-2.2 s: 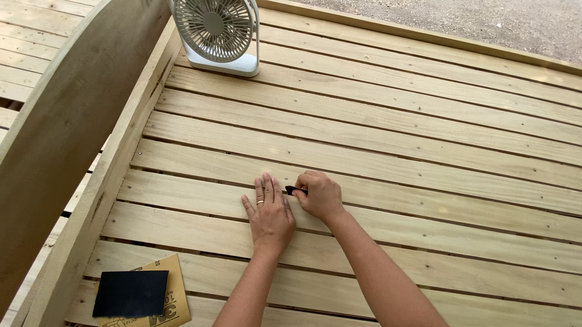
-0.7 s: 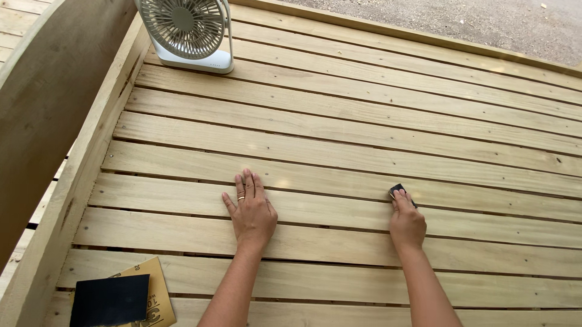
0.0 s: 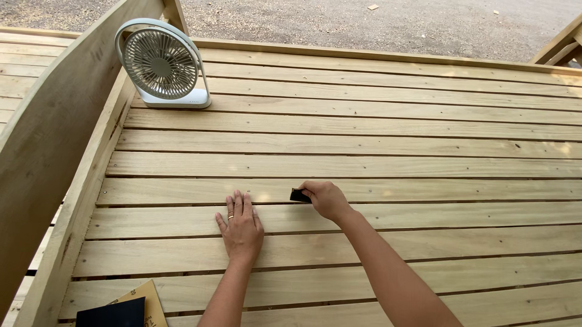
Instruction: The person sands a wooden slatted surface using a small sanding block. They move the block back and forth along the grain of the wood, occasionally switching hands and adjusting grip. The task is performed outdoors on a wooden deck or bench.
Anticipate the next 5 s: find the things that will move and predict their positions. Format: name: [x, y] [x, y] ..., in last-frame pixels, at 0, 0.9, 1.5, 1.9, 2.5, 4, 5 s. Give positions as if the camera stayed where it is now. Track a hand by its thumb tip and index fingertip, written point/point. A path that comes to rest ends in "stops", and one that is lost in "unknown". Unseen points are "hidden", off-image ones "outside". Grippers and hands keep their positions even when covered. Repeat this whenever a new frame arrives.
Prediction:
small folded black sandpaper: [301, 195] [299, 205] [296, 207] [301, 207] [319, 203] [262, 201] [267, 201]
right hand: [303, 190]/[301, 190] [307, 201]/[301, 204] [303, 206]/[296, 207] [309, 205]/[302, 207] [324, 201]/[319, 196] [266, 201]/[268, 199] [272, 202]/[275, 200]

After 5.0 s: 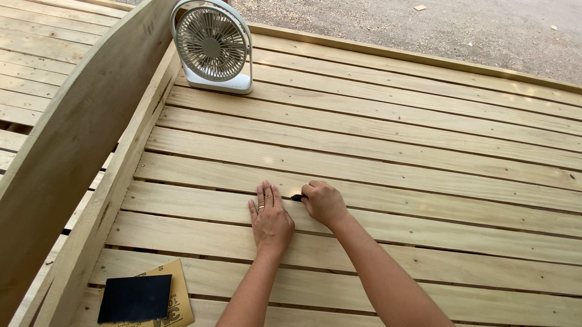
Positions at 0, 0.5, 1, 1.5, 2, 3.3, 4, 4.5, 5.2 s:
small folded black sandpaper: [298, 197] [300, 197] [330, 200] [421, 198] [465, 219] [387, 208] [373, 208] [370, 206] [357, 207]
left hand: [279, 209]/[271, 185] [279, 207]/[270, 185] [278, 208]/[271, 186] [288, 205]/[272, 183] [383, 233]/[382, 207] [341, 213]/[331, 188] [339, 212]/[332, 187] [334, 210]/[330, 187] [335, 210]/[330, 187]
right hand: [303, 199]/[307, 197] [305, 198]/[309, 195] [335, 199]/[340, 200] [425, 195]/[427, 201] [471, 220]/[469, 217] [392, 204]/[396, 205] [382, 206]/[382, 209] [378, 202]/[380, 205] [364, 204]/[368, 205]

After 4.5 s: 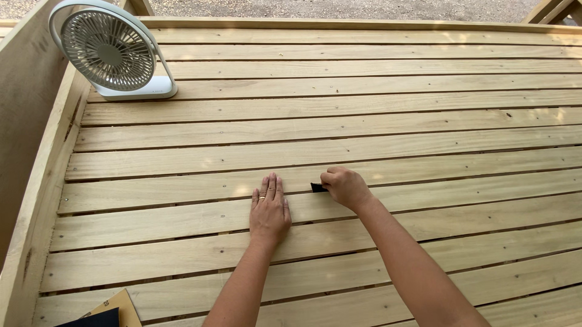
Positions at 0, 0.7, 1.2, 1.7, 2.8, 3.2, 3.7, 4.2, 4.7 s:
small folded black sandpaper: [319, 187] [306, 191] [281, 192] [285, 195] [286, 198] [292, 201] [288, 196] [285, 193] [286, 203]
left hand: [284, 200]/[277, 177] [284, 200]/[277, 177] [264, 203]/[253, 183] [251, 208]/[235, 186] stops
right hand: [326, 182]/[328, 184] [313, 187]/[316, 187] [287, 188]/[287, 188] [294, 194]/[289, 194] [291, 202]/[290, 195] [292, 202]/[292, 199] [289, 204]/[289, 195] [284, 209]/[287, 189] [284, 218]/[288, 195]

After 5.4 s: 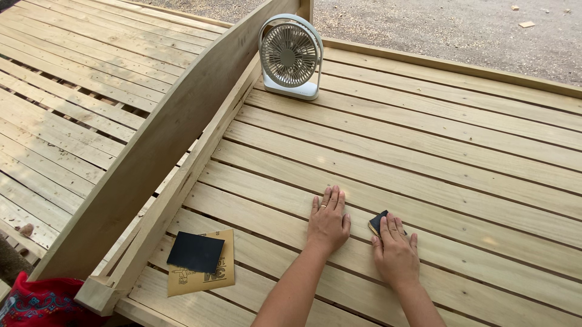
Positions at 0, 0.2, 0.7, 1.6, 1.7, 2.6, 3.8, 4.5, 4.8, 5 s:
small folded black sandpaper: [380, 223] [381, 232] [399, 257] [383, 242] [385, 247] [428, 262] [383, 247] [397, 232] [413, 241] [415, 236]
left hand: [347, 215]/[340, 191] [350, 214]/[341, 189] [407, 229]/[396, 223] [379, 244]/[375, 226] [381, 246]/[378, 229] [353, 243]/[357, 226] [350, 244]/[352, 222] [363, 271]/[356, 238] [361, 263]/[361, 230] [362, 271]/[367, 241]
right hand: [375, 237]/[385, 218] [378, 245]/[385, 228] [397, 248]/[396, 250] [402, 277]/[389, 241] [389, 274]/[392, 240] [436, 263]/[432, 258] [401, 251]/[392, 249] [401, 237]/[402, 231] [420, 245]/[419, 240] [422, 243]/[422, 239]

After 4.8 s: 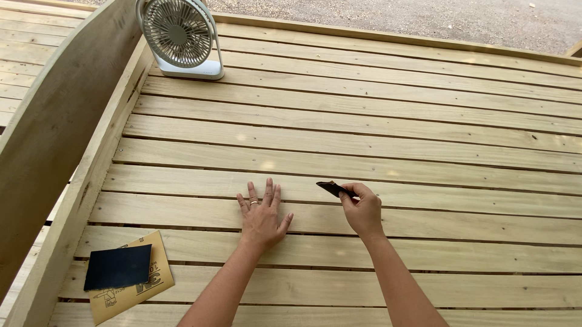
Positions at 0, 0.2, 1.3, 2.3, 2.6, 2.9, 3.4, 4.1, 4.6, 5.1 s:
small folded black sandpaper: [335, 189] [335, 185] [259, 183] [223, 170] [229, 178] [228, 169] [229, 175] [227, 174] [225, 176] [233, 175]
left hand: [297, 223]/[291, 194] [299, 229]/[298, 202] [247, 201]/[225, 183] [212, 173]/[219, 170] [218, 180]/[227, 177] [216, 167]/[228, 169] [220, 173]/[229, 172] [218, 172]/[227, 172] stops
right hand: [340, 191]/[339, 187] [342, 189]/[342, 185] [270, 192]/[262, 182] [300, 179]/[303, 167] [302, 183]/[303, 173] [303, 183]/[303, 172] [302, 183]/[303, 174] [303, 183]/[303, 172] [307, 185]/[306, 177] [303, 184]/[305, 165]

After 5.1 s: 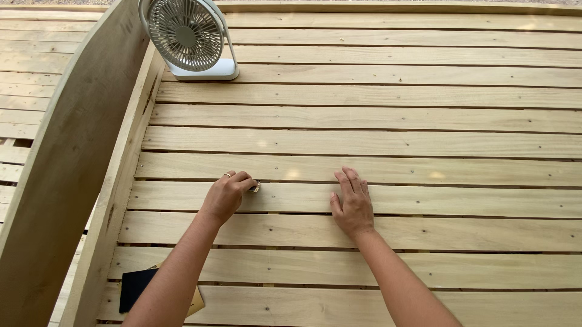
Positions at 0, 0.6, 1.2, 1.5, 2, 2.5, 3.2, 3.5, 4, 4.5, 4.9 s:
small folded black sandpaper: [256, 186] [265, 187] [270, 182] [276, 178] [276, 181] [268, 183] [272, 178] [268, 175] [265, 178] [274, 181] [274, 184]
left hand: [236, 183]/[247, 185] [248, 183]/[259, 183] [269, 182]/[272, 182] [267, 177]/[273, 176] [268, 177]/[274, 179] [257, 178]/[267, 180] [268, 177]/[270, 180] [270, 174]/[274, 171] [264, 176]/[265, 176] [258, 180]/[271, 180] [260, 180]/[270, 183]

